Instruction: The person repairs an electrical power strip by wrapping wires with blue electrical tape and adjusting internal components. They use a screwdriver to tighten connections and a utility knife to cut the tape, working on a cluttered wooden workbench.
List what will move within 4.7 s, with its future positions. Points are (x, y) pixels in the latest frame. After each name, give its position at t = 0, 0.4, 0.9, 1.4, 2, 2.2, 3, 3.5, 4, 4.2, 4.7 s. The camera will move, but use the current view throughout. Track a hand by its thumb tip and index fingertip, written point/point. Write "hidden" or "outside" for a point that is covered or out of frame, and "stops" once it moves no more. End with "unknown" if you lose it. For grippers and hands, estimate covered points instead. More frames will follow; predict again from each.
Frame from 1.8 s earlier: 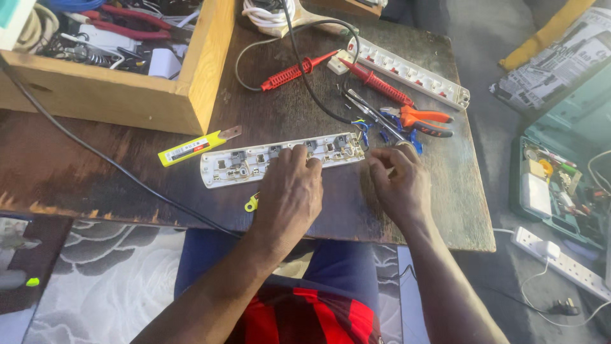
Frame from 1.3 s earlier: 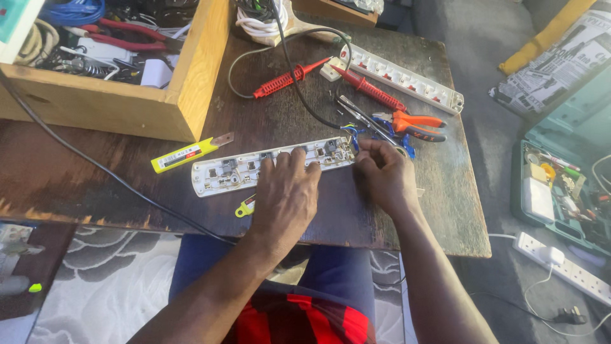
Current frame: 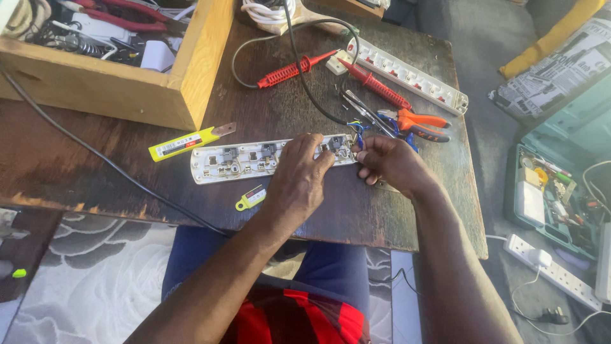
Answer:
left hand: (323, 166)/(329, 158) (322, 165)/(328, 156) (324, 168)/(328, 157) (324, 168)/(330, 154) (325, 169)/(329, 155) (325, 170)/(328, 156) (324, 168)/(328, 153) (330, 169)/(328, 150) (338, 164)/(339, 132) (337, 162)/(339, 132) (335, 162)/(339, 141)
right hand: (360, 156)/(356, 156) (370, 151)/(363, 152) (363, 153)/(369, 162) (364, 154)/(366, 158) (363, 157)/(368, 160) (355, 153)/(364, 158) stops

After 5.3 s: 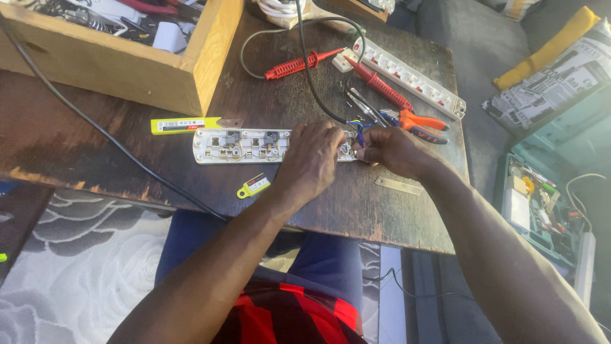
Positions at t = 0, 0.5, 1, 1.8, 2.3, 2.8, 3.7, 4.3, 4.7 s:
opened white power strip base with wiring: (275, 146) (275, 146) (275, 147) (280, 155) (287, 150) (285, 149) (287, 149) (304, 155) (294, 153)
clear-handled screwdriver: (373, 112) (373, 112) (373, 112) (373, 112) (373, 112) (373, 112) (373, 112) (366, 126) (398, 72)
left hand: (338, 149)/(340, 142) (339, 150)/(340, 142) (337, 151)/(340, 144) (335, 157)/(338, 145) (343, 158)/(343, 145) (346, 159)/(344, 151) (357, 169)/(358, 146) (365, 151)/(368, 141) (360, 167)/(363, 148)
right hand: (358, 155)/(359, 155) (356, 155)/(363, 154) (362, 153)/(361, 157) (357, 147)/(356, 158) (358, 157)/(361, 162) (356, 155)/(369, 165) (423, 159)/(413, 149) (367, 117)/(366, 119) (403, 67)/(404, 65)

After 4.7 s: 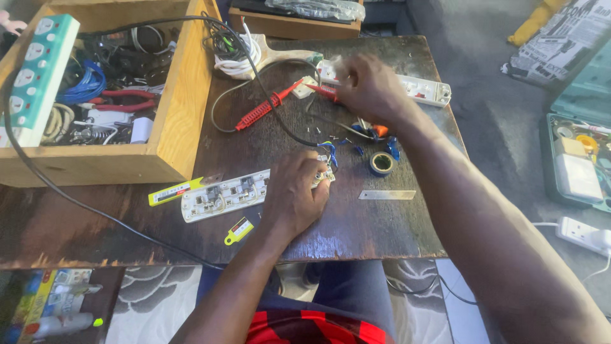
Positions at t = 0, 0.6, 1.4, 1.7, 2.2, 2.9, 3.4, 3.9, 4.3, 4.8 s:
clear-handled screwdriver: (342, 80) (398, 164) (395, 161) (390, 162) (391, 160) (389, 165) (385, 168) (383, 169) (381, 170) (389, 174)
left hand: (327, 182)/(323, 165) (329, 180)/(329, 166) (328, 173)/(328, 166) stops
right hand: (343, 76)/(346, 72) (390, 159)/(400, 146) (378, 159)/(374, 160) (373, 159)/(369, 161) (371, 159)/(366, 161) (367, 161)/(364, 165) (362, 164)/(361, 168) (360, 165)/(359, 167) (358, 165)/(359, 167) (365, 167)/(364, 171)

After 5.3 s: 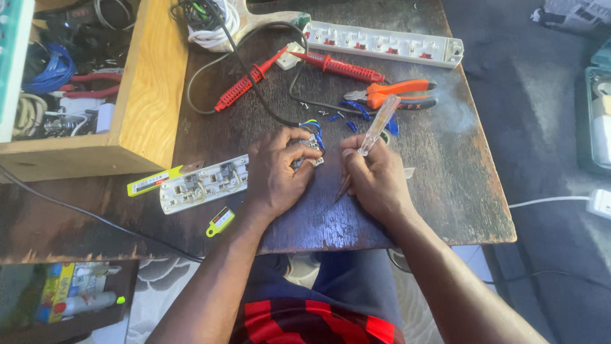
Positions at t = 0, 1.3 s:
clear-handled screwdriver: (368, 145) (329, 144)
left hand: (314, 162)/(317, 155) (304, 164)/(301, 155)
right hand: (348, 153)/(346, 153) (322, 157)/(324, 142)

